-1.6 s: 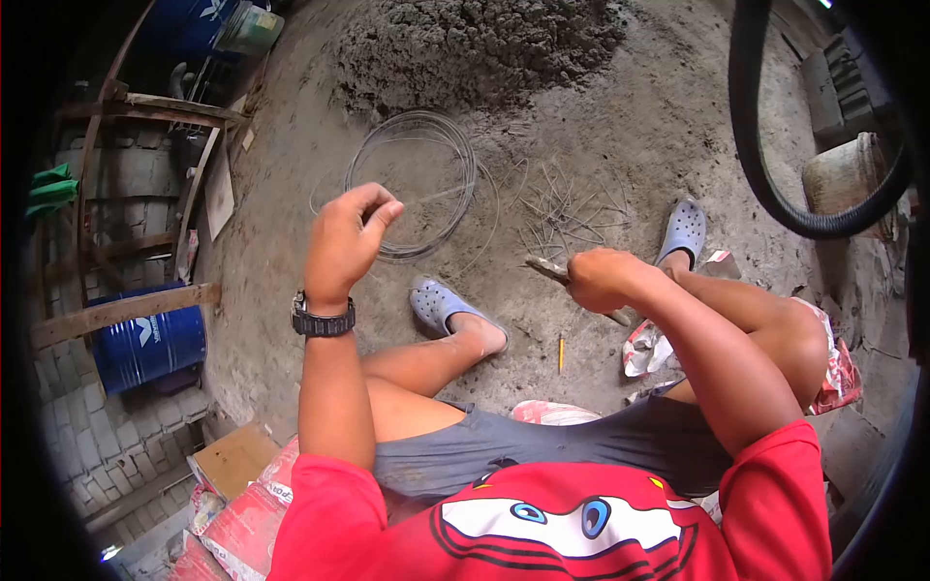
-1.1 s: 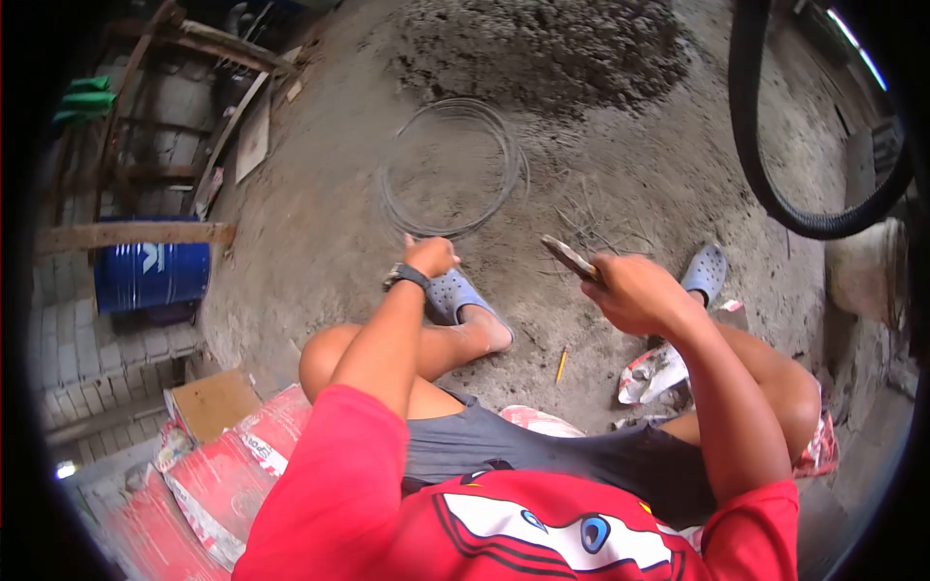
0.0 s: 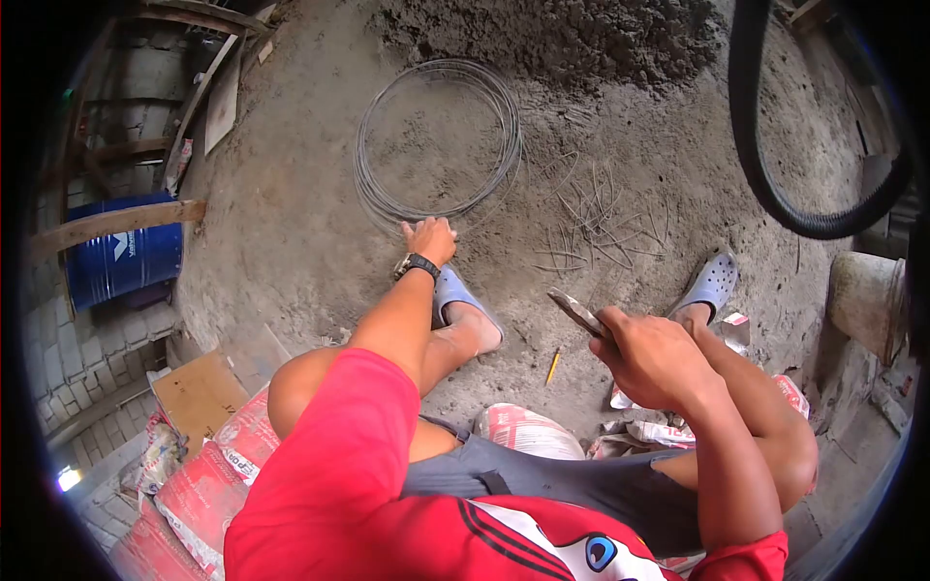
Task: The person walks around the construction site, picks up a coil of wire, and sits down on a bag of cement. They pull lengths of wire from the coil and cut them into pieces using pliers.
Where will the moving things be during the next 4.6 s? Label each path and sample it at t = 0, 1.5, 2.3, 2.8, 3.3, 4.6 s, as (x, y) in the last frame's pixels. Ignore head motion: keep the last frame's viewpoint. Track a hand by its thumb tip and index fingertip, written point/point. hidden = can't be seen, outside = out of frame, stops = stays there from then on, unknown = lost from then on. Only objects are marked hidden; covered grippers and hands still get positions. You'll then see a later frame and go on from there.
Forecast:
coil of thin grey wire: (439, 142) (440, 140) (410, 85) (480, 152) (482, 158) (314, 260)
metal pliers with worn yellow handles: (593, 325) (594, 309) (583, 339) (599, 378) (666, 342) (215, 238)
left hand: (452, 231)/(442, 224) (496, 185)/(475, 181) (412, 88)/(403, 86) (313, 135)/(308, 149) (168, 172)/(174, 176) (279, 292)/(307, 264)
right hand: (599, 340)/(617, 335) (603, 323)/(621, 322) (594, 362)/(611, 345) (608, 403)/(620, 373) (677, 378)/(686, 338) (221, 291)/(227, 262)

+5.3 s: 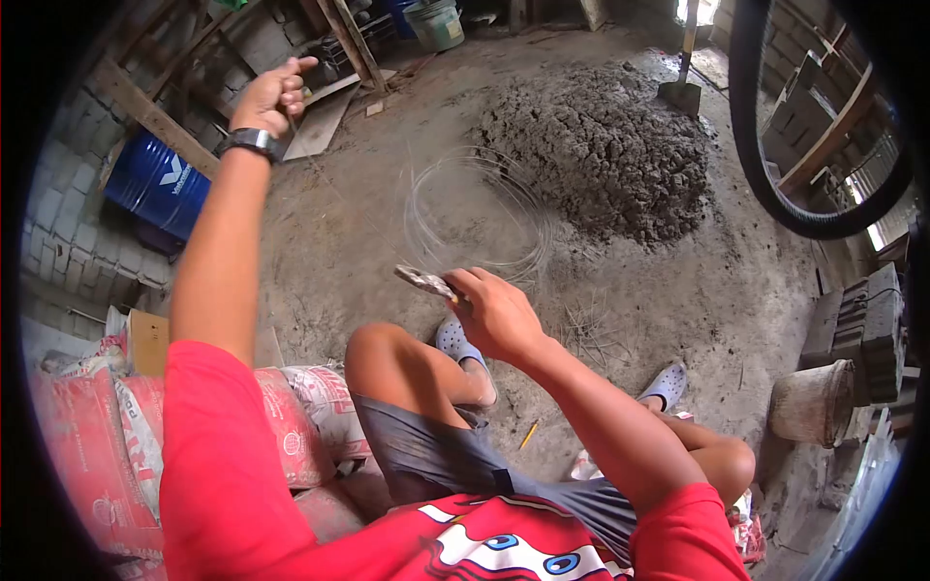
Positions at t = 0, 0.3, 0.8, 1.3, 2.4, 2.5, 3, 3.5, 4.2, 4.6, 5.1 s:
coil of thin grey wire: (477, 218) (479, 227) (478, 239) stops
metal pliers with worn yellow handles: (443, 288) (455, 307) (601, 333) (739, 298) (669, 313) (654, 319) (638, 314) (617, 313) (647, 302) (647, 293) (594, 314)
left hand: (299, 56)/(314, 60) (205, 86)/(218, 82) (201, 64)/(220, 63) (450, 79)/(448, 94) (558, 242)/(554, 223) (586, 300)/(587, 282) (601, 310)/(599, 308) (579, 234)/(572, 222) (609, 275)/(599, 267) (568, 223)/(559, 220) (588, 252)/(586, 246)
right hand: (459, 298)/(452, 283) (466, 320)/(461, 299) (589, 345)/(589, 326) (724, 284)/(723, 273) (664, 288)/(660, 298) (653, 294)/(647, 302) (623, 304)/(618, 302) (599, 318)/(604, 329) (643, 308)/(648, 309) (638, 305)/(618, 313) (593, 325)/(579, 327)

